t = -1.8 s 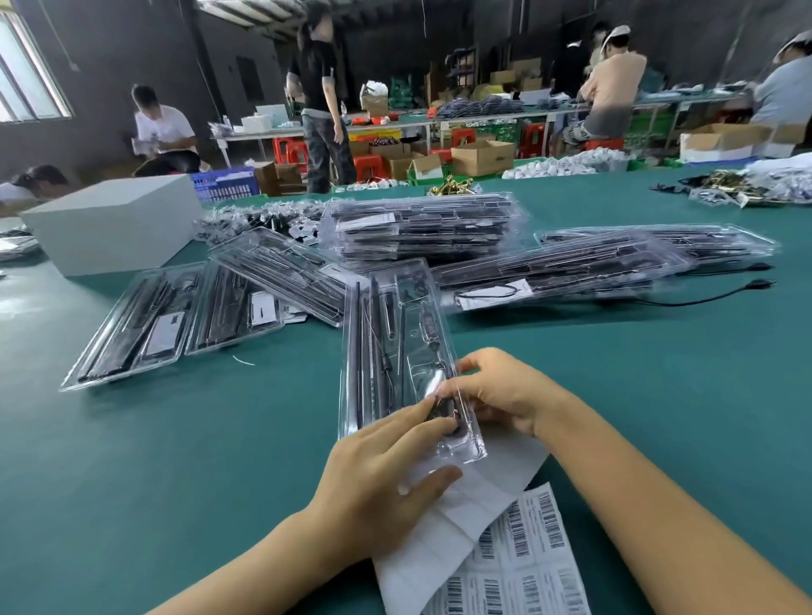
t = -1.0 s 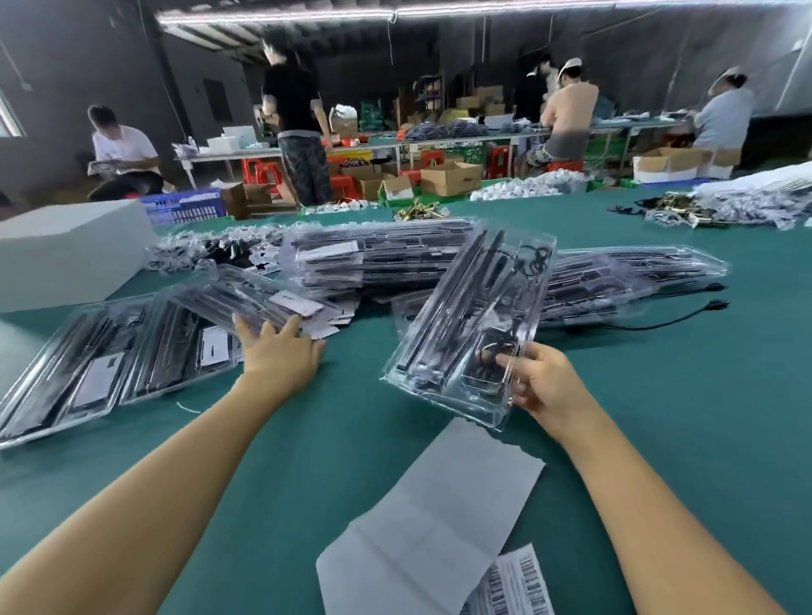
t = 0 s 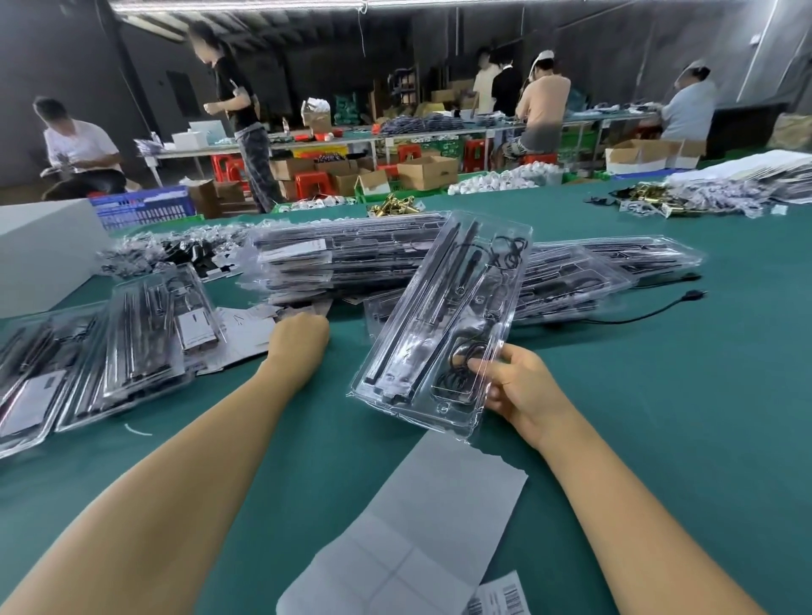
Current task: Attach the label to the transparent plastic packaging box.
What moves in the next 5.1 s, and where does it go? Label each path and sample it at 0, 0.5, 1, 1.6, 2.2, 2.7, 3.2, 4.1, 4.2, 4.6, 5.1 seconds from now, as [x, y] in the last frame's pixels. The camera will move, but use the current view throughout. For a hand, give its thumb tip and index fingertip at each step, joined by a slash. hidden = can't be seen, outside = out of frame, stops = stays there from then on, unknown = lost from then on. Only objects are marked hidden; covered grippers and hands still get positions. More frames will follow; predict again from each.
small white insert card: hidden [432, 360] [485, 412] [438, 383] [456, 400] [461, 391] [464, 403] [449, 387] [448, 386] [442, 389] [441, 397]
left hand: [308, 331]/[307, 331] [365, 404]/[397, 397] [436, 482]/[447, 430] [427, 478]/[424, 415] [456, 485]/[443, 422] [386, 438]/[429, 415] [380, 451]/[433, 409] [400, 425]/[421, 403] [393, 428]/[416, 400] [379, 481]/[409, 421] [406, 464]/[406, 436]
right hand: [466, 367]/[462, 356] [460, 371]/[466, 368] [446, 368]/[457, 374] [455, 383]/[440, 376] [463, 380]/[451, 378] [469, 389]/[467, 384] [446, 386]/[447, 387] [451, 384]/[447, 387] [448, 380]/[443, 384] [447, 392]/[450, 396] [456, 381]/[454, 395]

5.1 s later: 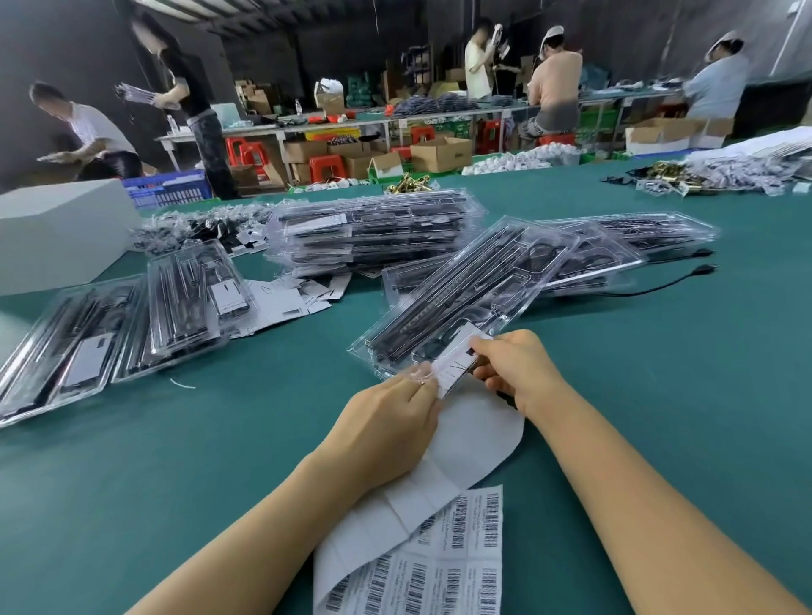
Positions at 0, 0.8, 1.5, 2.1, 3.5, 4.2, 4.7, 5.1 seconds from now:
clear blister pack with black rods and coiled cable: [464, 297] [462, 301] [455, 299] [461, 282] [436, 280] [596, 185] [444, 293] [439, 308]
small white insert card: [457, 356] [456, 341] [453, 343] [447, 344] [412, 316] [674, 247] [542, 306] [534, 321]
white sheet of barcode labels: [419, 505] [419, 505] [419, 505] [419, 505] [419, 505] [419, 505] [419, 505] [397, 495]
left hand: [425, 413]/[425, 388] [444, 389]/[425, 401] [408, 374]/[411, 376] [398, 368]/[390, 366] [359, 340]/[358, 335] [358, 315]/[376, 342] [321, 317]/[319, 316] [322, 332]/[325, 336]
right hand: [471, 344]/[469, 356] [456, 344]/[463, 347] [457, 345]/[454, 343] [453, 338]/[451, 345] [454, 345]/[470, 280] [566, 236]/[535, 247] [482, 304]/[470, 319] [435, 369]/[465, 387]

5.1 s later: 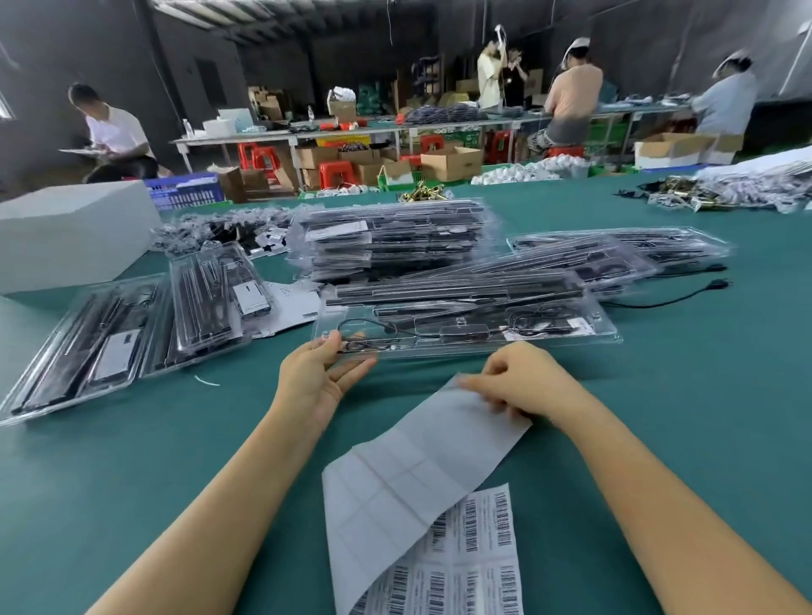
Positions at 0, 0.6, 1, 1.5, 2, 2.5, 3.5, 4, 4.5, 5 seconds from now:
clear blister pack with black rods and coiled cable: [463, 314] [465, 329] [465, 346] stops
small white insert card: [552, 330] [577, 340] hidden hidden hidden [553, 368] stops
white sheet of barcode labels: [422, 495] [417, 482] [440, 366] [524, 411] [415, 371] [424, 378] [419, 401] [392, 375] [499, 448] [457, 466]
small barcode sticker: hidden hidden hidden hidden hidden [415, 346] [425, 353] [506, 268] [565, 257] [418, 355]
left hand: [342, 334]/[346, 339] [333, 356]/[336, 355] [373, 298]/[397, 319] [469, 388]/[469, 375] [378, 329]/[375, 312] [417, 364]/[415, 345] [424, 356]/[427, 350] [366, 329]/[383, 316] [456, 444]/[465, 452] [411, 343]/[395, 336]
right hand: [453, 374]/[482, 393] [463, 365]/[477, 361] [538, 263]/[529, 289] [494, 306]/[451, 322] [477, 287]/[480, 281] [461, 350]/[461, 316] [424, 348]/[429, 345] [515, 278]/[524, 273] [578, 248]/[577, 254] [426, 354]/[423, 349]

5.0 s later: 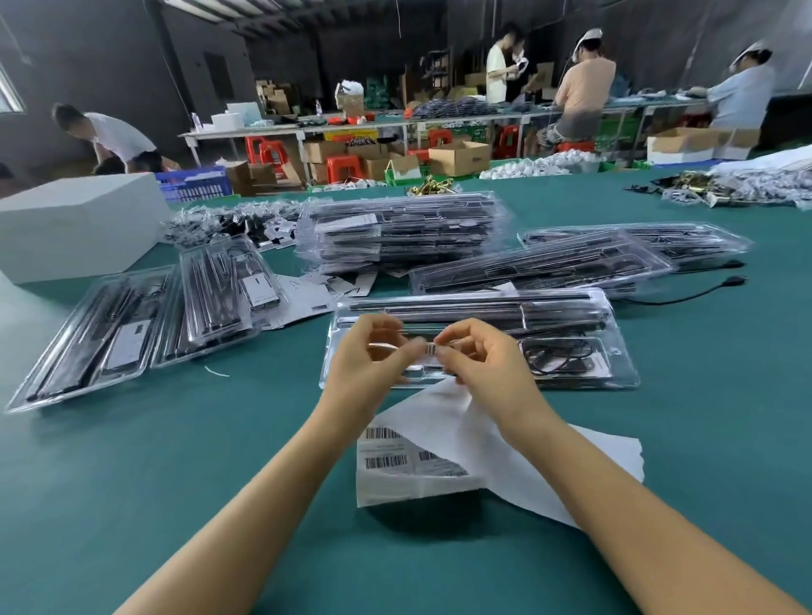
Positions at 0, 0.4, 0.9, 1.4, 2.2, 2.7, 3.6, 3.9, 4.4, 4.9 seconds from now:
clear blister pack with black rods and coiled cable: [477, 336] [477, 336] [477, 336] [477, 336] [477, 336] [477, 336] [487, 311] [523, 246] [635, 220] [546, 277]
small white insert card: [571, 360] [571, 360] [571, 360] [571, 360] [571, 360] [571, 360] hidden hidden [529, 279] [467, 298]
white sheet of barcode labels: [469, 454] [469, 454] [469, 454] [469, 454] [469, 454] [469, 454] [469, 454] [485, 474] [478, 457] [476, 460]
small barcode sticker: [429, 349] [410, 356] [382, 347] [387, 352] [391, 353] [395, 353] [432, 302] hidden hidden hidden
left hand: [422, 336]/[405, 329] [388, 358]/[393, 352] [367, 344]/[367, 348] [372, 348]/[371, 357] [371, 345]/[341, 331] [368, 336]/[325, 334] [331, 317]/[360, 321] [487, 418]/[479, 377] [475, 413]/[468, 378] [470, 411]/[466, 377]
right hand: [436, 347]/[433, 343] [426, 352]/[432, 349] [432, 358]/[433, 351] [421, 367]/[413, 350] [405, 373]/[401, 347] [405, 372]/[402, 348] [497, 320]/[500, 322] [554, 258]/[561, 258] [680, 209]/[660, 236] [560, 278]/[560, 296]

